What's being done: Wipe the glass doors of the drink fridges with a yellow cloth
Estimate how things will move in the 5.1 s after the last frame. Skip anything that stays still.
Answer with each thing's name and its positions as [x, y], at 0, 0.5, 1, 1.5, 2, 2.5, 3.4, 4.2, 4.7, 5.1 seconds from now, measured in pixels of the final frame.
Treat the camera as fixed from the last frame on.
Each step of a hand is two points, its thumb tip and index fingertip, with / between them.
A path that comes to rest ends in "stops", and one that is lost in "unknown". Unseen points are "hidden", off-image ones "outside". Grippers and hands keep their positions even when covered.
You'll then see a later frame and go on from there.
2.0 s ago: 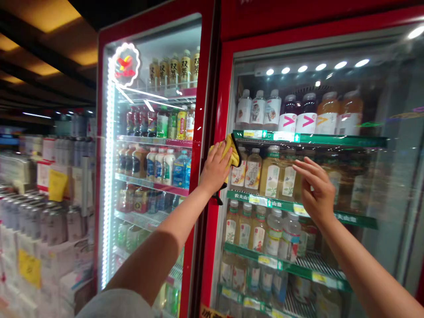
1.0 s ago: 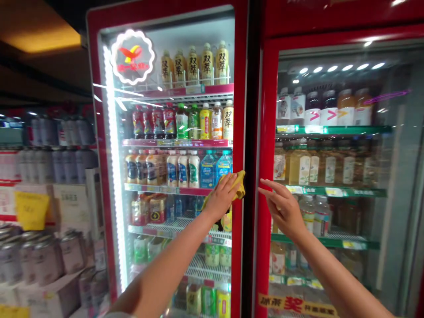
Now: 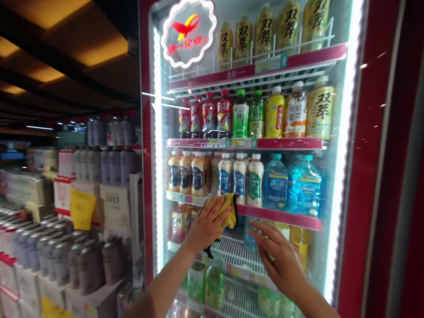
yellow cloth with black trim: [227, 215] [186, 219] [169, 205] [137, 192] [128, 207] [119, 219] outside hidden hidden hidden
red-framed glass fridge door with neon logo: [237, 181] [237, 181] [237, 181] [237, 181] [234, 190] [231, 198] [108, 280] hidden hidden hidden
left hand: [222, 224]/[231, 208] [184, 224]/[191, 216] [170, 208]/[167, 192] [133, 203]/[139, 187] [128, 203]/[139, 198] [122, 210]/[130, 204] outside unknown
right hand: [261, 245]/[245, 227] [198, 241]/[191, 225] [169, 262]/[166, 241] [129, 286]/[130, 269] unknown

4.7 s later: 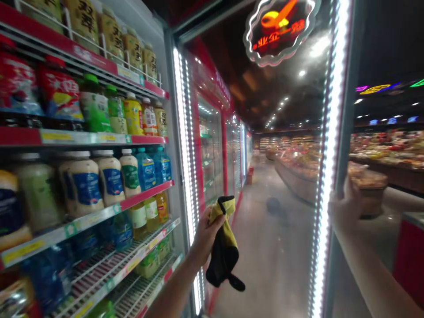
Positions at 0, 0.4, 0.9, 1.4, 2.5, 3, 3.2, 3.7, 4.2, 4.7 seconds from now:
yellow cloth with black trim: [224, 241] [273, 181] [304, 113] [293, 78] [275, 93] [278, 105] [283, 93] [266, 96] [254, 103] [241, 102]
red-framed glass fridge door with neon logo: [258, 181] [226, 148] stops
left hand: [227, 215]/[223, 211] [263, 159]/[285, 166] [277, 143]/[279, 127] [253, 109]/[255, 96] [254, 113]/[255, 100] [250, 116]/[253, 104] [245, 118]/[246, 105] [237, 123]/[237, 109] [233, 126]/[232, 113] [224, 130]/[223, 117]
right hand: [329, 185]/[341, 172] [264, 186]/[273, 163] [307, 120]/[312, 101] [285, 84]/[289, 78] [265, 97]/[265, 86] [270, 104]/[269, 95] [271, 90]/[277, 79] [254, 94]/[255, 83] [242, 103]/[242, 91] [227, 104]/[226, 91]

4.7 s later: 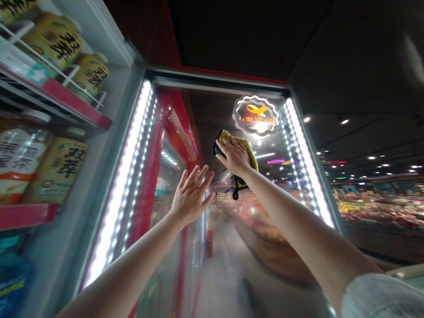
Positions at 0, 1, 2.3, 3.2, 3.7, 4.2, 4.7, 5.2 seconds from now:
yellow cloth with black trim: [237, 155] [214, 154] [199, 157] [165, 159] [167, 157] [148, 157] [140, 160] [142, 164]
left hand: [213, 193]/[214, 173] [187, 196]/[186, 174] [177, 211]/[172, 182] [176, 211]/[173, 184] [174, 212]/[170, 185] [128, 204]/[126, 182] [121, 207]/[112, 180] [119, 205]/[102, 182]
right hand: [218, 155]/[217, 141] [192, 156]/[194, 139] [178, 158]/[171, 151] [136, 166]/[135, 164] [142, 158]/[137, 150] [128, 152]/[123, 143] [115, 156]/[110, 146] [113, 159]/[108, 149]

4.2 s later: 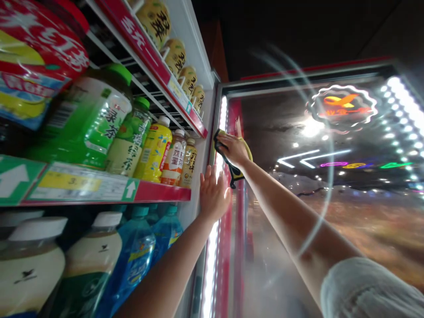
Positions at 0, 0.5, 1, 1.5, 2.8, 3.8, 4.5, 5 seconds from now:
yellow cloth with black trim: [233, 152] [227, 154] [229, 157] [238, 159] [288, 157] [352, 159] [361, 162] [391, 157]
left hand: [226, 188]/[224, 170] [219, 190]/[214, 169] [219, 187]/[209, 170] [222, 179]/[214, 162] [255, 168]/[254, 151] [295, 173]/[294, 154] [323, 175]/[323, 156] [341, 172]/[344, 155]
right hand: [221, 148]/[216, 141] [213, 151]/[208, 144] [212, 154]/[207, 147] [224, 155]/[222, 149] [274, 151]/[266, 145] [335, 153]/[330, 141] [347, 156]/[339, 143] [376, 151]/[365, 141]

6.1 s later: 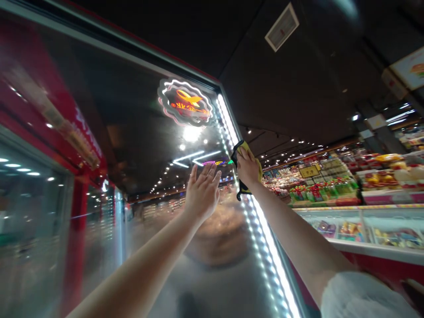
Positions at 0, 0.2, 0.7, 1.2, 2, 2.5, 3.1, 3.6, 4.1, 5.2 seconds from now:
yellow cloth with black trim: [246, 164] [248, 172] [248, 170] [245, 164] [247, 193] [243, 190] [231, 191] [224, 189] [203, 199] [154, 242]
left hand: [217, 188]/[222, 173] [220, 186]/[225, 172] [221, 186]/[225, 173] [221, 187]/[225, 174] [217, 197]/[221, 183] [205, 199]/[210, 182] [191, 204]/[196, 185] [179, 216]/[186, 193] [154, 230]/[166, 198] [54, 289]/[53, 238]
right hand: [239, 162]/[234, 152] [243, 168]/[236, 158] [242, 165]/[236, 156] [239, 157]/[235, 147] [237, 183]/[231, 170] [232, 182]/[224, 170] [220, 185]/[218, 170] [213, 186]/[209, 171] [187, 199]/[182, 180] [116, 255]/[105, 229]

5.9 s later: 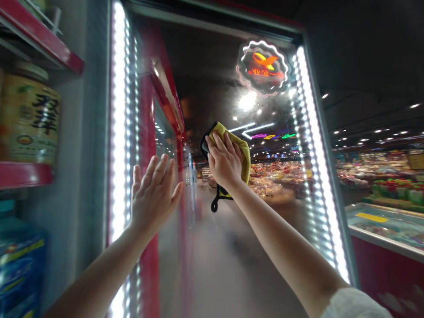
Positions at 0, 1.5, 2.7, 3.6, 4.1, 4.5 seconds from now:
yellow cloth with black trim: [227, 159] [169, 185] [151, 216] [167, 220] [180, 183] [195, 174]
left hand: [180, 183]/[176, 156] [129, 228]/[123, 200] [82, 259]/[82, 220] [101, 264]/[104, 227] [124, 234]/[126, 202] [142, 216]/[140, 189]
right hand: [211, 154]/[205, 138] [140, 192]/[124, 189] [122, 246]/[87, 258] [137, 241]/[119, 229] [152, 186]/[142, 169] [171, 172]/[167, 154]

